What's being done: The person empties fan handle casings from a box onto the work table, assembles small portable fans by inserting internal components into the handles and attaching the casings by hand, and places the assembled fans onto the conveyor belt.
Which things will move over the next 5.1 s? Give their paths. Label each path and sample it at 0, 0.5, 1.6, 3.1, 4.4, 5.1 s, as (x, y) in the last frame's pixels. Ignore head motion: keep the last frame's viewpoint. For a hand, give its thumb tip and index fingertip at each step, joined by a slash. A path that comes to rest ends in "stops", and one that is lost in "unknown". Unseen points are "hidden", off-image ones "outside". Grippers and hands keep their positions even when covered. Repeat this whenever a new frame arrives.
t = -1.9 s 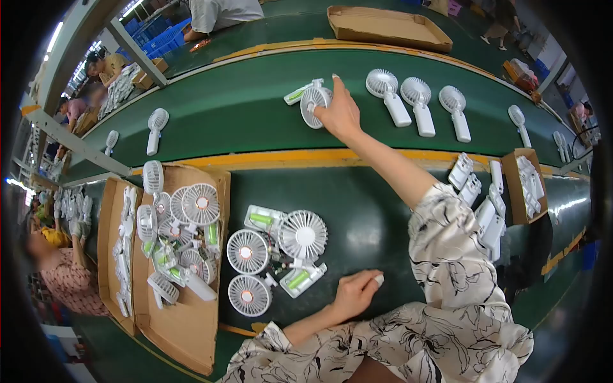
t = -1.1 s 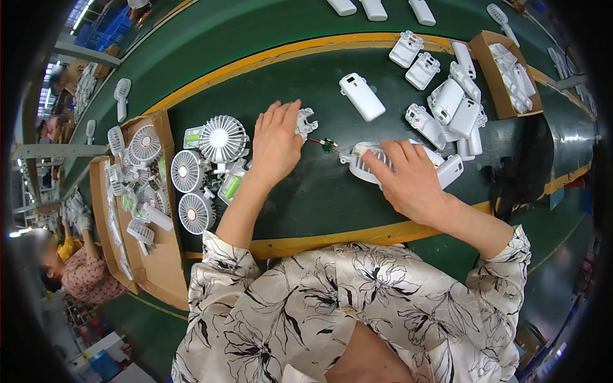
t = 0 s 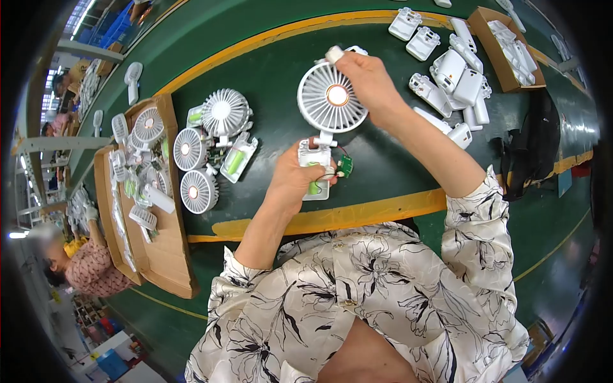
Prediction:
white portable fan with wired battery handle: (328, 124) (320, 146) (323, 143) (322, 135) (318, 139) (324, 140)
left hand: (325, 169)/(326, 145) (323, 174)/(329, 164) (328, 154)/(337, 160) (311, 137)/(330, 136) (308, 142)/(325, 144) (326, 156)/(334, 153)
right hand: (332, 61)/(324, 69) (316, 81)/(326, 101) (333, 148)/(330, 140) (350, 142)/(344, 139) (344, 156)/(342, 152) (346, 168)/(344, 158)

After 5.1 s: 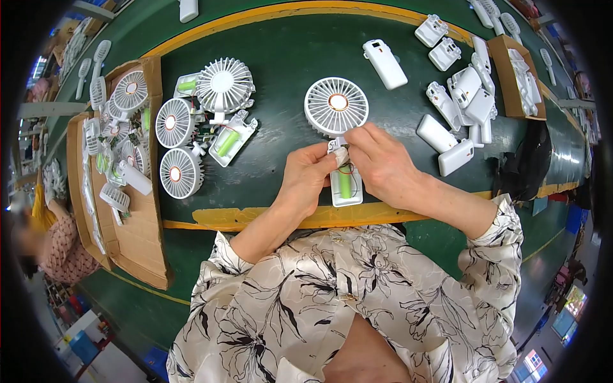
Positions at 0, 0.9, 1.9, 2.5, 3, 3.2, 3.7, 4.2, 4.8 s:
white portable fan with wired battery handle: (340, 134) (344, 134) (323, 128) stops
white fan handle cover: (385, 64) (385, 64) (385, 64) (385, 64) (381, 67) (386, 73) (373, 152) (344, 162) (343, 164)
left hand: (340, 152)/(348, 149) (344, 149)/(354, 147) (326, 147)/(333, 138) (329, 148)/(338, 142) (330, 147)/(340, 142) (333, 146)/(344, 142) (330, 142)/(342, 140) (312, 129)/(335, 132) (333, 136)/(344, 139)
right hand: (360, 168)/(360, 158) (365, 163)/(366, 156) (372, 172)/(360, 140) (386, 121)/(376, 102) (388, 86)/(394, 61) (391, 95)/(398, 67) (380, 179)/(388, 136) (354, 186)/(357, 146) (349, 184)/(355, 147)

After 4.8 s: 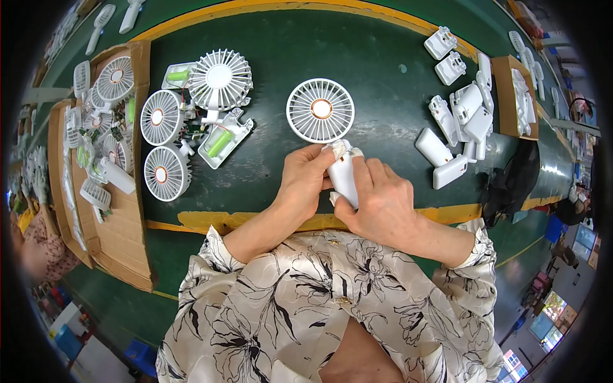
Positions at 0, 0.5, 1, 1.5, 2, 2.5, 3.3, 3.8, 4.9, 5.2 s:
white portable fan with wired battery handle: (329, 138) (326, 132) (334, 136) (329, 129) (341, 127) (365, 129) (371, 107) (335, 89) (426, 366) outside
white fan handle cover: (344, 175) (347, 172) (352, 179) (348, 169) (364, 165) (391, 166) (382, 147) (361, 134) (412, 343) (422, 366)
left hand: (336, 146)/(345, 149) (331, 145)/(341, 137) (331, 153)/(340, 143) (323, 140)/(332, 135) (328, 152)/(336, 131) (339, 174)/(343, 131) (347, 136)/(347, 110) (335, 123)/(338, 103) (345, 222)/(346, 166) (357, 243)/(363, 207)
right hand: (349, 197)/(359, 161) (345, 181)/(354, 170) (342, 180)/(340, 175) (338, 182)/(340, 186) (339, 187)/(347, 166) (335, 187)/(356, 170) (337, 165)/(343, 143) (340, 139)/(335, 127) (366, 233)/(337, 213) (365, 260)/(351, 235)

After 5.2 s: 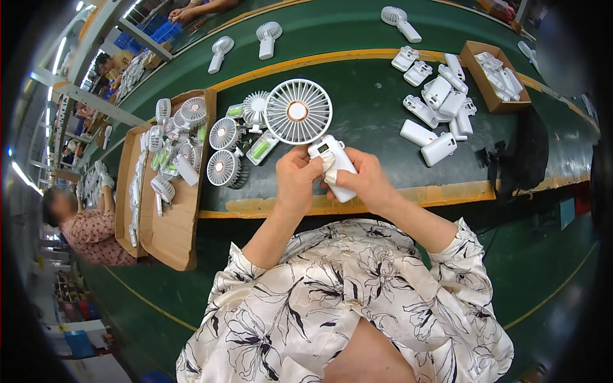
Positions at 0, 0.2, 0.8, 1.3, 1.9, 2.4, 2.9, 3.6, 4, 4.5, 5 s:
white portable fan with wired battery handle: (310, 136) (314, 134) (338, 47) outside outside outside hidden hidden hidden hidden hidden
white fan handle cover: (334, 168) (339, 166) (350, 67) (352, 0) outside outside hidden hidden hidden hidden hidden
white portable fan with wired battery handle: (255, 108) (255, 108) (255, 108) (255, 108) (249, 115) (343, 110) (372, 125) (375, 86) (365, 84) (336, 122) (338, 123)
left hand: (323, 158)/(327, 140) (323, 157)/(329, 138) (317, 109)/(327, 105) (323, 128)/(324, 122) (324, 136)/(326, 129) (325, 166)/(328, 158) (286, 123)/(299, 100) (323, 125)/(324, 108) (313, 125)/(326, 129) (329, 150)/(339, 138) (324, 139)/(339, 128)
right hand: (333, 173)/(326, 164) (335, 175)/(328, 166) (341, 118)/(340, 123) (355, 4)/(354, 10) (257, 126)/(237, 98) (338, 118)/(342, 82) (372, 141)/(374, 95) (385, 73)/(392, 64) (374, 54)/(371, 58) (332, 82)/(332, 89) (332, 87)/(333, 93)

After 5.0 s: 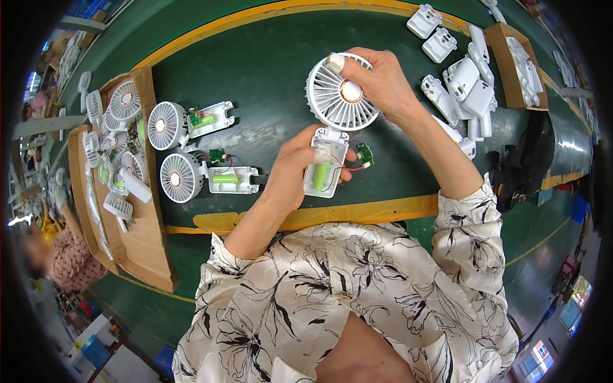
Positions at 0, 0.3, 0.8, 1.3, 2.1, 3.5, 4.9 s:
white portable fan with wired battery handle: (337, 119) (334, 120) (305, 108) (315, 118) (323, 114) (327, 120) (325, 123)
left hand: (321, 157)/(341, 133) (337, 138)/(342, 133) (301, 118)/(315, 122) (318, 128)/(328, 133) (314, 121)/(331, 119) (315, 123)/(330, 121) (325, 144)/(333, 135)
right hand: (333, 66)/(331, 71) (333, 64)/(334, 73) (333, 128)/(329, 116) (328, 131)/(322, 125) (348, 146)/(346, 141) (360, 135)/(345, 128) (349, 154)/(349, 146)

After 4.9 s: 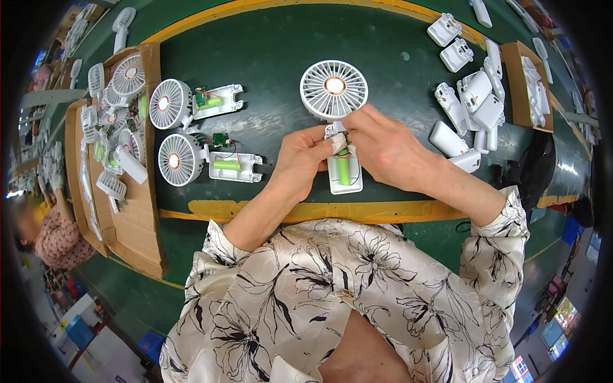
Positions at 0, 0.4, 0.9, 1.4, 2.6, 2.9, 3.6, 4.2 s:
white portable fan with wired battery handle: (337, 118) (338, 117) (337, 119) (339, 121) (331, 116) (337, 123) (340, 119) (323, 109)
white fan handle cover: (443, 30) (443, 30) (443, 30) (443, 30) (443, 30) (443, 30) (443, 30) (405, 32)
left hand: (337, 139)/(345, 131) (337, 136)/(347, 134) (339, 139)/(349, 136) (338, 137)/(347, 136) (335, 137)/(342, 126) (335, 144)/(342, 135) (340, 140)/(347, 135) (327, 126)/(337, 121)
right hand: (361, 152)/(362, 144) (360, 150)/(360, 142) (358, 153)/(360, 146) (359, 148)/(361, 144) (384, 158)/(366, 128) (374, 162)/(358, 144) (397, 118)/(389, 97) (417, 44)/(416, 11)

